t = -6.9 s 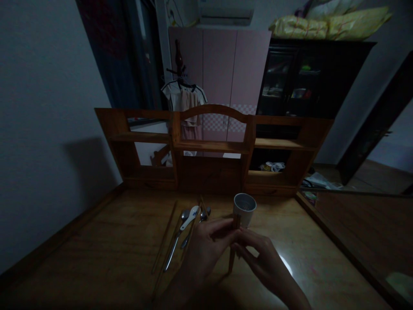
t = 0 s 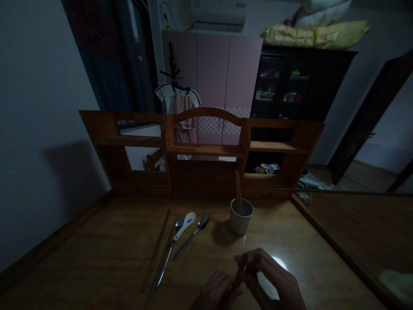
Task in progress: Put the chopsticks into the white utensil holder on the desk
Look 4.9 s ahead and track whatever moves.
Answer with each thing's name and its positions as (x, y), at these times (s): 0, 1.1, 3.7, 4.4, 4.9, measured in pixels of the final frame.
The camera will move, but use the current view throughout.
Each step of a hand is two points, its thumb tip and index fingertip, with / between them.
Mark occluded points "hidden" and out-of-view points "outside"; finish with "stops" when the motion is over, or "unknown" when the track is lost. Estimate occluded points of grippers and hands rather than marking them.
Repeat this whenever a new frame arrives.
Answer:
wooden chopstick: (239, 276) (139, 245) (239, 267) (235, 261) (234, 247)
wooden chopstick: (247, 270) (218, 246) (187, 263) stops
wooden chopstick: (161, 259) (161, 259) (245, 259) (242, 258) (239, 244)
left hand: (239, 291)/(241, 287) (143, 269)/(147, 264) (237, 283)/(241, 274) (235, 281)/(238, 277) (238, 275)/(238, 271)
right hand: (246, 274)/(243, 278) (219, 225)/(223, 210) (246, 265)/(237, 251) (242, 262)/(243, 267) (238, 249)/(239, 250)

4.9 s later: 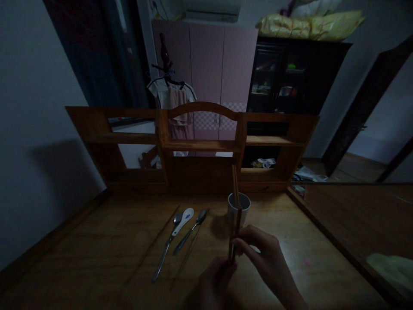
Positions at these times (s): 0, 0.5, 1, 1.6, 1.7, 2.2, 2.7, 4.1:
wooden chopstick: (231, 239) (150, 225) (144, 242) (145, 242) (145, 243) (150, 238) (150, 228) (247, 255)
wooden chopstick: (236, 236) (224, 248) (196, 258) (193, 252) (193, 252) (192, 242) (200, 243) (253, 252)
left hand: (236, 265)/(236, 262) (154, 251)/(151, 252) (141, 255)/(142, 258) (147, 255)/(147, 254) (148, 255)/(148, 253) (150, 254)/(151, 254) (148, 249)/(146, 250) (246, 278)/(248, 270)
right hand: (236, 241)/(236, 242) (224, 230)/(224, 220) (204, 233)/(204, 229) (201, 235)/(202, 237) (202, 235)/(202, 237) (193, 229)/(189, 220) (204, 232)/(205, 212) (249, 258)/(243, 251)

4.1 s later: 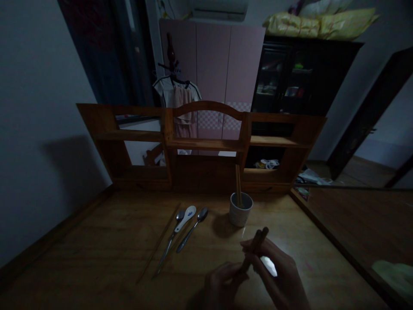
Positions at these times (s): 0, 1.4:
wooden chopstick: (249, 254) (254, 245)
wooden chopstick: (255, 251) (259, 241)
right hand: (251, 256)/(245, 249) (259, 244)/(258, 247)

